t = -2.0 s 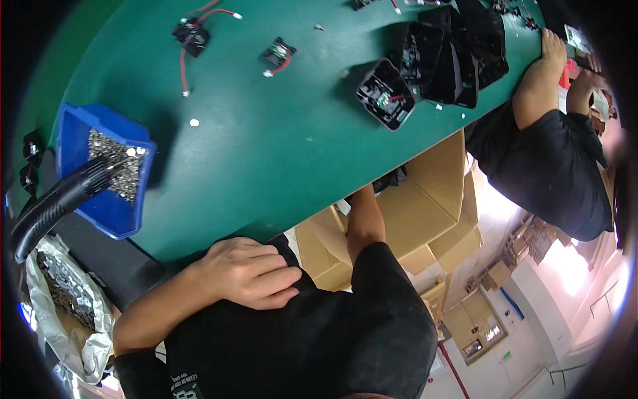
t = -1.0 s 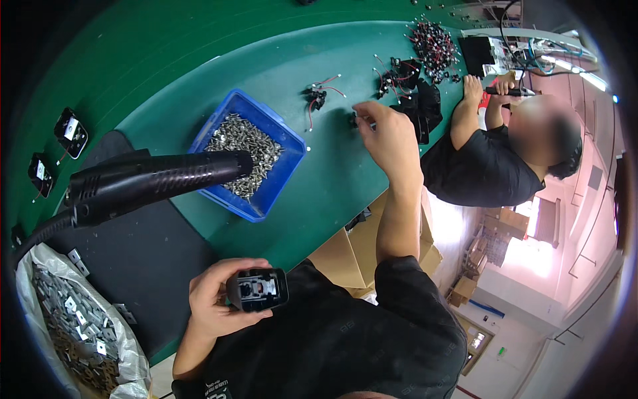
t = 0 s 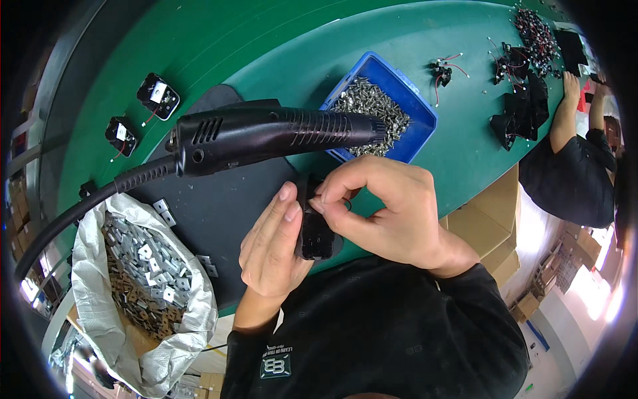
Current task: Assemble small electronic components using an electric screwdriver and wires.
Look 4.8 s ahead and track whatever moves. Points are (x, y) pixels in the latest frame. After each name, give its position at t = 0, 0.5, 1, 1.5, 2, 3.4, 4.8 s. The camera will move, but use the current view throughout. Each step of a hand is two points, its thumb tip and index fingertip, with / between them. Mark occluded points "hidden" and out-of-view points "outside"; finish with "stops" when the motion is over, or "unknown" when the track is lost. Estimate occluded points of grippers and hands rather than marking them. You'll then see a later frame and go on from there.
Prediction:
black plastic housing: (317, 224) (305, 222) (331, 223) (475, 125) (479, 51) hidden (477, 55)
small circuit board with red wire: (315, 202) (297, 203) (325, 210) hidden hidden hidden hidden
small circuit board with red wire: (440, 69) (440, 69) (440, 69) (440, 69) (440, 69) (440, 69) (447, 101)
left hand: (315, 214)/(290, 198) (303, 214)/(263, 200) (341, 240)/(286, 204) (356, 231)/(352, 206) (378, 240)/(385, 229) (427, 246)/(426, 242) (231, 254)/(291, 195)
right hand: (326, 202)/(333, 197) (304, 205)/(315, 204) (361, 224)/(368, 202) (484, 126)/(484, 109) (491, 64)/(493, 69) (447, 197)/(441, 193) (464, 104)/(456, 91)

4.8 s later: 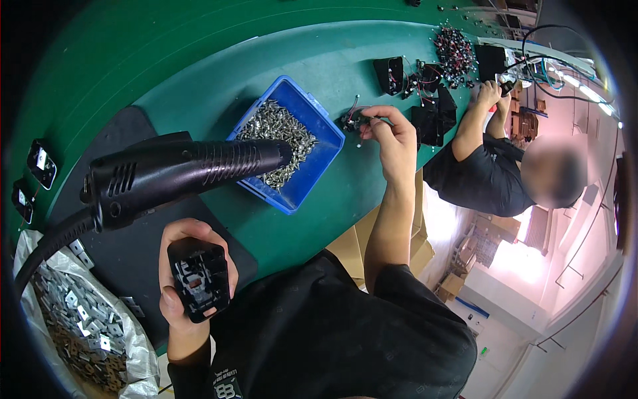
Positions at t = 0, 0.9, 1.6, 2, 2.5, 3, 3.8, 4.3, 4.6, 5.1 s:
black plastic housing: (202, 282) (223, 264) (200, 262) (206, 271) (199, 275) (196, 280) (240, 287) (390, 122) (386, 104) (381, 102)
small circuit board with red wire: (353, 120) (220, 251) (201, 244) (202, 257) (192, 268) (188, 267) (243, 272) (395, 123) (388, 108) (383, 106)
left hand: (160, 300)/(203, 227) (231, 249)/(201, 240) (204, 247)/(163, 257) (205, 294)/(176, 266) (191, 277)/(173, 281) (206, 276)/(164, 272) (256, 284)/(232, 273) (276, 273)/(262, 243) (257, 265)/(251, 243) (283, 262)/(291, 245)
right hand: (370, 120)/(363, 109) (238, 255)/(234, 239) (217, 249)/(216, 238) (209, 260)/(209, 249) (213, 266)/(213, 261) (212, 269)/(212, 264) (267, 263)/(250, 242) (398, 129)/(402, 118) (399, 113)/(403, 103) (440, 155)/(438, 150)

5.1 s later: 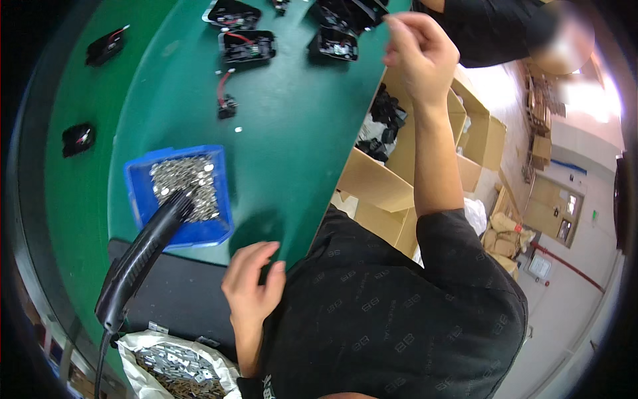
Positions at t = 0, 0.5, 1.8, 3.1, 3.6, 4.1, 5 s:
black plastic housing: hidden hidden (295, 273) (194, 298) (181, 307) (173, 329) (176, 337)
small circuit board with red wire: hidden hidden hidden (207, 167) (168, 298) (156, 321) (157, 331)
left hand: (281, 263)/(275, 246) (341, 222)/(347, 212) (310, 261)/(296, 240) (238, 304)/(189, 280) (222, 288)/(174, 316) (194, 321)/(174, 343) (200, 349)/(173, 349)
right hand: (390, 30)/(385, 25) (364, 168)/(365, 160) (331, 212)/(317, 195) (237, 156)/(219, 126) (193, 288)/(183, 275) (177, 307)/(165, 302) (186, 318)/(176, 316)

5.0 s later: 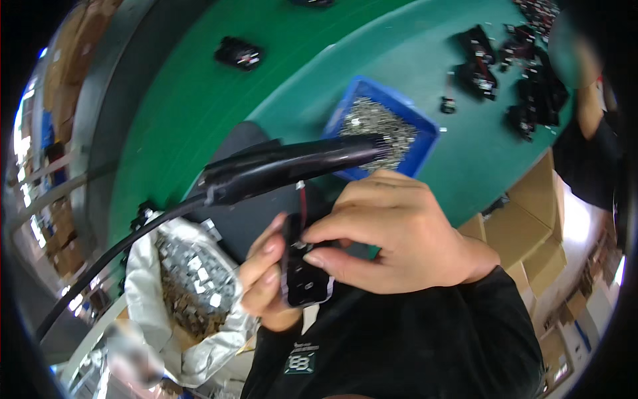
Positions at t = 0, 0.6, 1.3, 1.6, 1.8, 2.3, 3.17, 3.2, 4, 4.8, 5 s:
black plastic housing: (306, 261) (492, 148) (496, 141) stops
black plastic housing: hidden hidden hidden hidden hidden (501, 238) (314, 271) (308, 272) (335, 254) stops
small circuit board with red wire: (301, 244) (495, 152) (499, 145) stops
small circuit board with red wire: (449, 105) (449, 105) (449, 105) (449, 105) (449, 105) (449, 105) (441, 105) (440, 105) (348, 248) (340, 238) (340, 239)
left hand: (283, 286)/(257, 270) (399, 248)/(400, 224) (447, 239)/(453, 231) (458, 241)/(457, 231) (464, 239)/(458, 234) (472, 263)/(489, 221) (324, 288)/(312, 242) (311, 290)/(309, 244) (337, 249)/(316, 232) (343, 251)/(316, 229) (343, 251)/(315, 228)
right hand: (328, 249)/(327, 241) (492, 154)/(491, 143) (458, 188)/(461, 179) (440, 188)/(444, 182) (448, 188)/(453, 181) (493, 275)/(500, 228) (451, 112)/(451, 102) (450, 114)/(451, 104) (369, 247)/(364, 240) (365, 242)/(354, 233) (362, 244)/(354, 234)

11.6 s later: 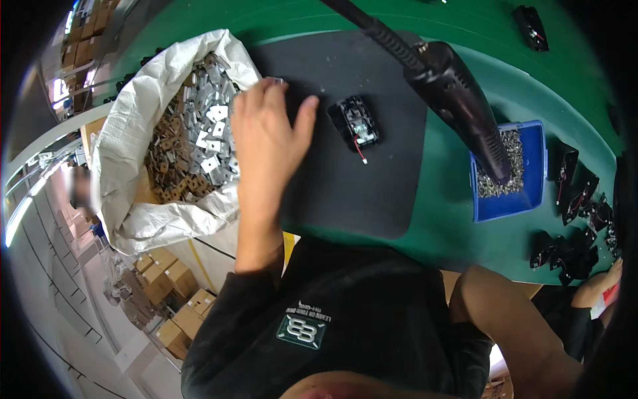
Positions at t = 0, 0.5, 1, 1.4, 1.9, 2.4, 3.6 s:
small square metal plate: (276, 81) (306, 99) (311, 110) (332, 127) (354, 119) (357, 115) (366, 115)
black electric screwdriver: (461, 105) (461, 105) (565, 131) (588, 258) (594, 242) (579, 257) (558, 291)
left hand: (309, 104)/(283, 84) (315, 139)/(324, 112) (308, 116)/(307, 95) (335, 129)/(327, 119) (353, 128)/(345, 117) (353, 119)/(352, 94) (459, 208)/(471, 180)

